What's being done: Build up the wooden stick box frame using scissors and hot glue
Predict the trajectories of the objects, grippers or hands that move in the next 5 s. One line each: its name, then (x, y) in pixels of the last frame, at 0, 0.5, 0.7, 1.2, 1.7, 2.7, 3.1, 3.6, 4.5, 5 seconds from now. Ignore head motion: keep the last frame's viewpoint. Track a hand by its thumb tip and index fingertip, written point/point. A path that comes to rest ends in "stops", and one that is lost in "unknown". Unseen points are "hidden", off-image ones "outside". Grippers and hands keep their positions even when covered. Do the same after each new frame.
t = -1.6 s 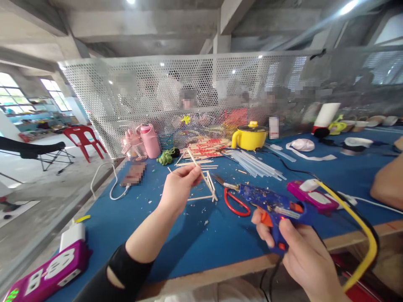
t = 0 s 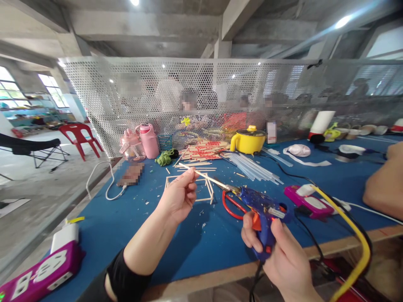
blue hot glue gun: (264, 209) (267, 209) (269, 211) (285, 154) (226, 164) stops
thin wooden stick: (203, 175) (203, 174) (203, 173) (193, 175) (186, 175) (188, 191) (190, 195) (192, 197) stops
left hand: (194, 168)/(194, 171) (192, 168)/(193, 170) (193, 167)/(194, 171) (187, 167)/(186, 170) (183, 168)/(185, 169) (166, 209)/(164, 205) (172, 206)/(172, 208) (173, 205)/(171, 208) (173, 206)/(171, 209) (174, 206)/(168, 211)
right hand: (275, 218)/(253, 219) (279, 220)/(253, 222) (281, 220)/(257, 223) (285, 165)/(278, 155) (225, 165)/(225, 160) (190, 191)/(188, 193) (193, 194)/(189, 199) (193, 195)/(189, 201) (194, 196)/(190, 203) (192, 195)/(188, 204)

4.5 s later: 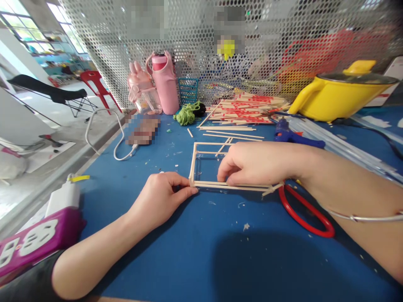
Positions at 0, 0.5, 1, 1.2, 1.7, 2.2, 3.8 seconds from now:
red and yellow scissors: (301, 201) (301, 201) (301, 201) (301, 201) (301, 201) (301, 201) (334, 195)
left hand: (197, 188)/(193, 190) (199, 189)/(190, 191) (205, 201)/(188, 190) (267, 217)/(259, 203) (266, 198)/(257, 187) (261, 191)/(252, 192) (175, 178)/(179, 171)
right hand: (235, 180)/(225, 190) (234, 180)/(221, 190) (252, 142)/(232, 145) (306, 164)/(292, 160) (274, 205)/(277, 201) (273, 196)/(277, 202) (342, 204)/(335, 189)

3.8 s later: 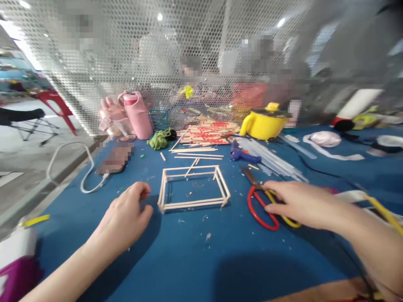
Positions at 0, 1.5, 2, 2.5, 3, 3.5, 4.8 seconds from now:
left hand: (146, 202)/(151, 195) (192, 223)/(186, 226) (220, 203)/(218, 201) (221, 203)/(220, 204) (219, 201)/(218, 205) unknown
right hand: (267, 203)/(265, 192) (240, 189)/(236, 187) (224, 204)/(231, 211) (224, 203)/(230, 212) (224, 203)/(229, 211) (225, 203)/(226, 207) (179, 205)/(163, 206)

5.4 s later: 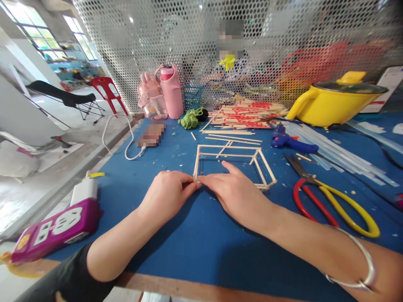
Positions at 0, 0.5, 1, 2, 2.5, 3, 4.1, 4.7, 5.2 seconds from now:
thin wooden stick: hidden hidden hidden hidden hidden hidden hidden (243, 129) (273, 131)
left hand: (199, 183)/(198, 186) (200, 183)/(198, 187) (240, 202)/(237, 197) (256, 181)/(260, 161) (196, 189)/(192, 181) (198, 184)/(199, 185) (202, 131)/(201, 131) (224, 135)/(223, 130) (187, 131)/(189, 123)
right hand: (214, 186)/(195, 181) (214, 186)/(195, 180) (294, 170)/(286, 166) (274, 195)/(274, 197) (215, 192)/(203, 185) (207, 183)/(196, 186) (388, 243)/(364, 230) (256, 132)/(254, 129) (315, 146)/(301, 149)

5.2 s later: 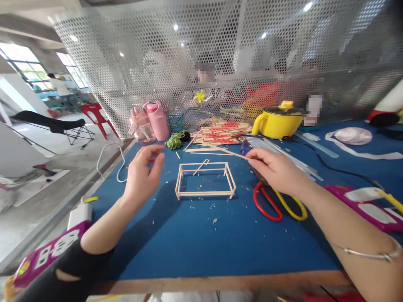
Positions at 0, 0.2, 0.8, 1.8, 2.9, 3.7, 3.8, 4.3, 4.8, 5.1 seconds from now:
thin wooden stick: (227, 151) (257, 171) (224, 187) (211, 191) (211, 193) (208, 193) (207, 193) (227, 187) (291, 190) (286, 203)
wooden stick box frame: (205, 180) (205, 180) (205, 180) (205, 180) (206, 181) (204, 181) (203, 181) (203, 181) (206, 178) (197, 179)
left hand: (164, 157)/(166, 151) (167, 186)/(171, 178) (182, 198)/(180, 198) (183, 198)/(179, 194) (182, 197)/(180, 196) (183, 197)/(179, 194) (183, 197)/(178, 195) (183, 197)/(178, 197) (186, 192)/(181, 194) (179, 199)/(171, 181)
right hand: (250, 160)/(245, 162) (280, 176)/(277, 180) (244, 187)/(244, 192) (234, 187)/(237, 193) (232, 188)/(235, 195) (233, 190)/(232, 197) (234, 190)/(233, 196) (248, 184)/(250, 191) (324, 197)/(323, 203) (334, 208)/(329, 214)

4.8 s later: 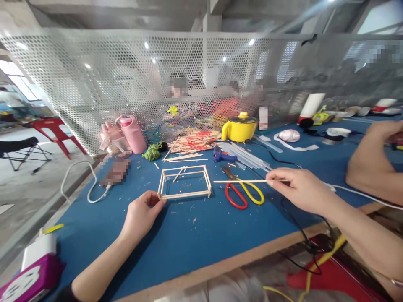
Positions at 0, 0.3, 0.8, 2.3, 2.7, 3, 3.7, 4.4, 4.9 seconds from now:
thin wooden stick: (249, 181) (244, 192) (187, 196) (220, 208) (222, 206) (218, 206) (186, 225) (175, 181) (179, 184)
red and yellow scissors: (238, 186) (238, 186) hidden (254, 219) (253, 220) (249, 220) (251, 201) (247, 199) (247, 199)
wooden stick box frame: (184, 183) (175, 183) stops
left hand: (166, 199)/(162, 202) (159, 205)/(150, 190) (209, 190)/(213, 194) (232, 199)/(228, 213) (231, 201)/(227, 222) (228, 199)/(225, 219) (207, 242)/(221, 234) (140, 191)/(135, 176) (159, 195)/(154, 186)
right hand: (268, 182)/(269, 187) (271, 188)/(270, 194) (211, 187)/(210, 192) (245, 230)/(243, 214) (241, 224)/(246, 224) (245, 225)/(248, 225) (243, 206)/(261, 204) (186, 180)/(189, 182) (193, 185)/(191, 188)

